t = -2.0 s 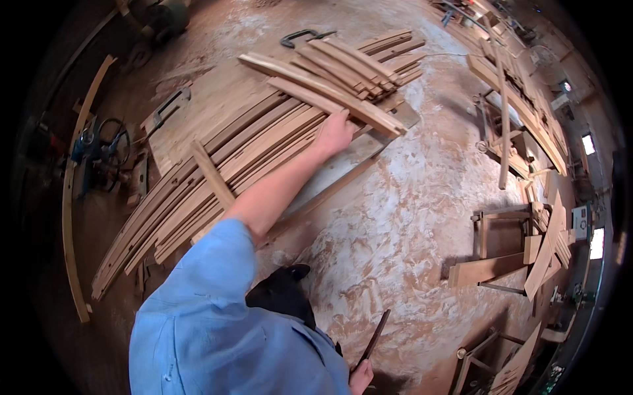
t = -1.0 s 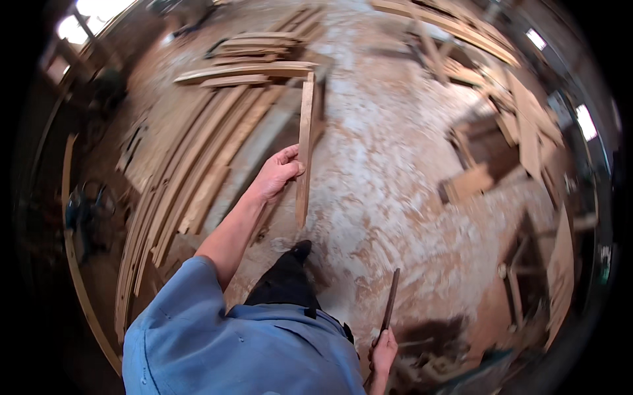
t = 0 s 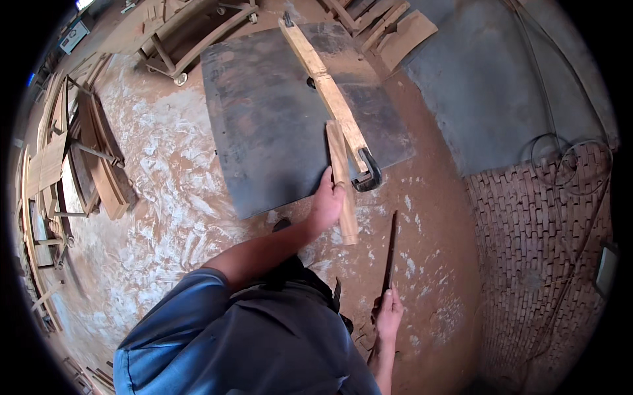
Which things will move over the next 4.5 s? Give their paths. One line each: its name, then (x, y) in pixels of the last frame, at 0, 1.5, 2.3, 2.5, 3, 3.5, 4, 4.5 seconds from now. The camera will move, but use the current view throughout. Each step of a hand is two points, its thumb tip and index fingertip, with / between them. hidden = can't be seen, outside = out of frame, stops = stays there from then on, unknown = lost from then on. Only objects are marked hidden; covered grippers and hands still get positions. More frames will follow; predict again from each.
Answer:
dark flat push stick: (390, 259) (337, 160) (297, 91) (314, 128) (395, 209) (368, 237) (359, 219) (343, 173)
short wooden slat: (342, 183) (301, 93) (274, 51) (268, 52) (318, 147) (326, 150) (321, 139) (306, 105)
left hand: (340, 185)/(331, 167) (301, 95)/(291, 93) (282, 57)/(272, 57) (264, 60)/(269, 58) (313, 134)/(319, 131) (327, 145)/(310, 133) (322, 133)/(308, 127) (304, 96)/(290, 91)
right hand: (388, 291)/(388, 280) (350, 191)/(352, 184) (309, 110)/(312, 111) (330, 156)/(329, 152) (399, 246)/(395, 237) (380, 278)/(379, 268) (371, 254)/(372, 245) (355, 204)/(356, 199)

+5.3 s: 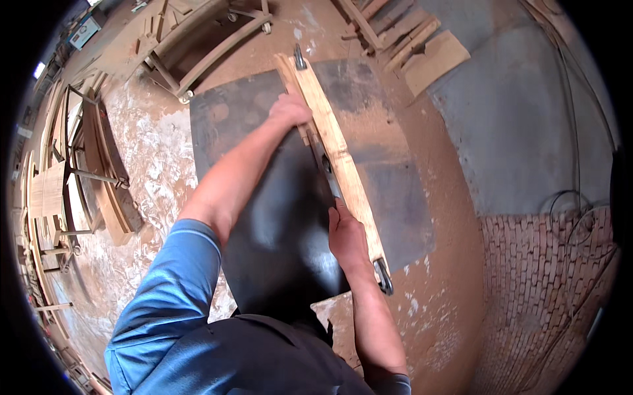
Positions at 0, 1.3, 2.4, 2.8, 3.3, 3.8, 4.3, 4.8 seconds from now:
dark flat push stick: (322, 173) (216, 336) (147, 373) (113, 375) (135, 394) (196, 392) (326, 388) (396, 394)
short wooden slat: (294, 97) (162, 391) outside outside outside outside hidden hidden
long pale curved wooden slat: hidden outside outside outside outside hidden outside (356, 366)
left hand: (302, 106)/(283, 88) outside/(168, 394) outside outside outside outside/(128, 393) (196, 352)/(218, 357) (360, 331)/(360, 328)
right hand: (334, 210)/(337, 202) (236, 350)/(242, 338) (152, 385)/(159, 379) (134, 387)/(134, 388) outside outside outside outside

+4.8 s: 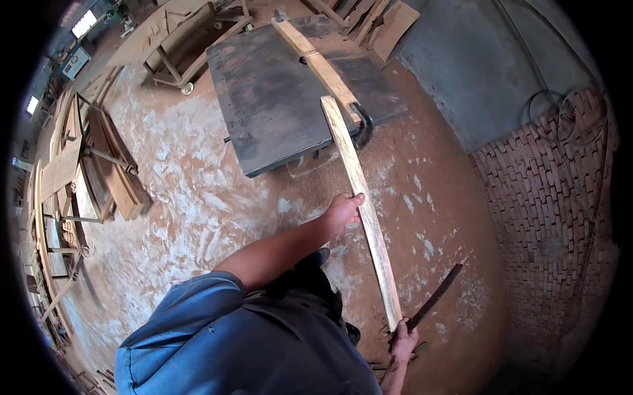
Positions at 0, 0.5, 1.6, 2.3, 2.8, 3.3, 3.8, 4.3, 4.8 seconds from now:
dark flat push stick: (433, 299) (448, 253) (411, 171) (399, 163) (371, 187) (355, 154) (322, 100) (299, 64) (331, 99)
long pale curved wooden slat: (365, 209) (376, 161) (331, 73) (326, 78) (343, 69) (322, 43) (295, 18) outside (258, 15)
left hand: (363, 195)/(365, 200) (350, 137)/(329, 129) (304, 74)/(291, 74) (320, 95)/(305, 92) (323, 97)/(304, 95) (310, 79)/(293, 78) (287, 50)/(278, 57) (281, 37)/(267, 34) (264, 52)/(261, 61)
right hand: (404, 319)/(401, 320) (423, 270)/(423, 270) (382, 192)/(382, 191) (389, 198)/(388, 194) (387, 222)/(387, 213) (371, 183)/(371, 177) (334, 120)/(337, 120) (309, 76)/(311, 77) (341, 125)/(341, 124)

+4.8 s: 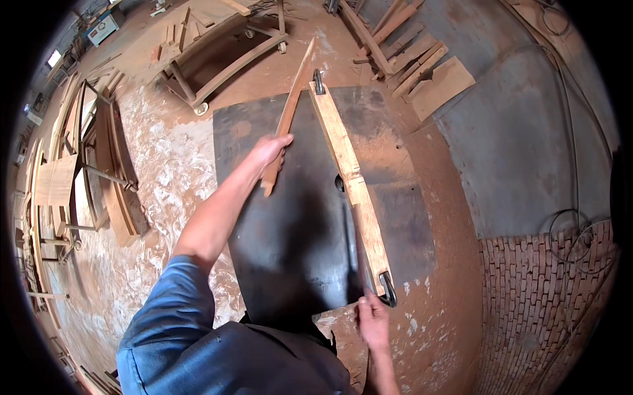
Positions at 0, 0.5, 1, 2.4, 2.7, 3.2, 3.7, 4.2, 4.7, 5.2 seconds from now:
dark flat push stick: (360, 252) (497, 316) outside (407, 319) (413, 317) (370, 352) (370, 333) (363, 291) (351, 240) (329, 192)
long pale curved wooden slat: (290, 111) (358, 286) (373, 328) (350, 237) (358, 242) (362, 258) (353, 227) (343, 182) (328, 139) (301, 87)
left hand: (291, 142)/(285, 148) (250, 273)/(251, 255) (355, 290)/(364, 278) (326, 169)/(312, 161) (335, 177)/(323, 172) (352, 239)/(334, 225) (343, 212)/(322, 195) (328, 159)/(310, 150) (314, 115)/(301, 113) (320, 120)/(297, 106)
right hand: (362, 298)/(362, 288) (476, 320)/(471, 311) outside (372, 332)/(372, 329) (378, 337)/(383, 328) (372, 385)/(377, 374) (373, 367)/(376, 357) (368, 329)/(372, 318) (356, 276)/(361, 267) (344, 230)/(347, 220)

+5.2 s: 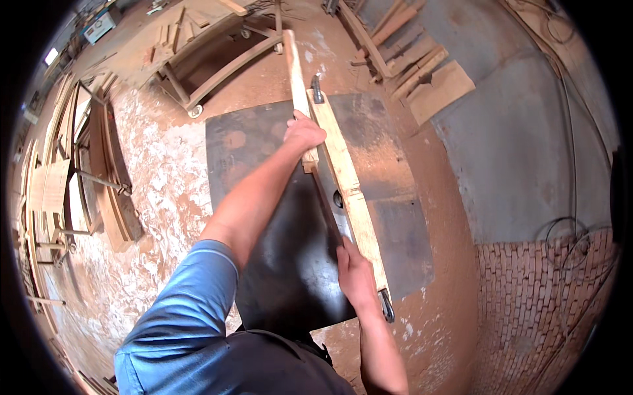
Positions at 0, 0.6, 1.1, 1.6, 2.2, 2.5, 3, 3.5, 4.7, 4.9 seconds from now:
dark flat push stick: (327, 210) (323, 306) (262, 344) (205, 365) (161, 373) (149, 377) (147, 384) (115, 380) (366, 394) outside
long pale curved wooden slat: (300, 99) (235, 265) (146, 389) outside outside outside outside outside hidden hidden
long pinkish curved wooden slat: hidden hidden hidden outside outside outside outside outside (250, 355) (311, 343)
left hand: (318, 132)/(294, 116) (232, 299)/(247, 297) outside/(187, 392) outside outside outside outside outside (219, 362)/(232, 360) (306, 347)/(311, 341)
right hand: (342, 250)/(346, 239) (338, 339)/(336, 327) (291, 362)/(288, 360) (225, 381)/(230, 369) (174, 382)/(183, 387) (160, 385)/(166, 389) outside/(164, 394) (139, 394)/outside outside outside

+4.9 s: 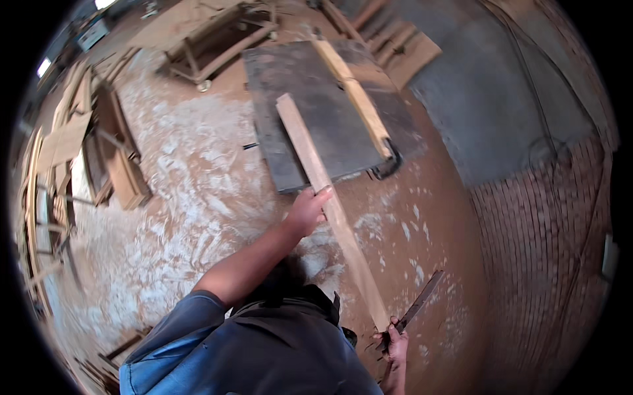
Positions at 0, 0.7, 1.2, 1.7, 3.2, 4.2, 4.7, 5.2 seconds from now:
dark flat push stick: (418, 303) (441, 283) (434, 251) (422, 205) (385, 208) (341, 93) (368, 140) (507, 198)
long pinkish curved wooden slat: (333, 209) (382, 199) (368, 168) (353, 127) (347, 105) (315, 34) (303, 50) (326, 72)
left hand: (330, 192)/(334, 192) (372, 173)/(358, 157) (357, 140)/(339, 126) (334, 94)/(321, 88) (348, 116)/(330, 108) (322, 57)/(306, 51) (305, 62)/(304, 66) (321, 94)/(314, 91)
right hand: (390, 325)/(391, 321) (418, 299)/(417, 297) (411, 269)/(410, 266) (395, 218)/(394, 218) (396, 238)/(396, 230) (350, 108)/(352, 111) (380, 169)/(378, 164) (477, 203)/(469, 207)

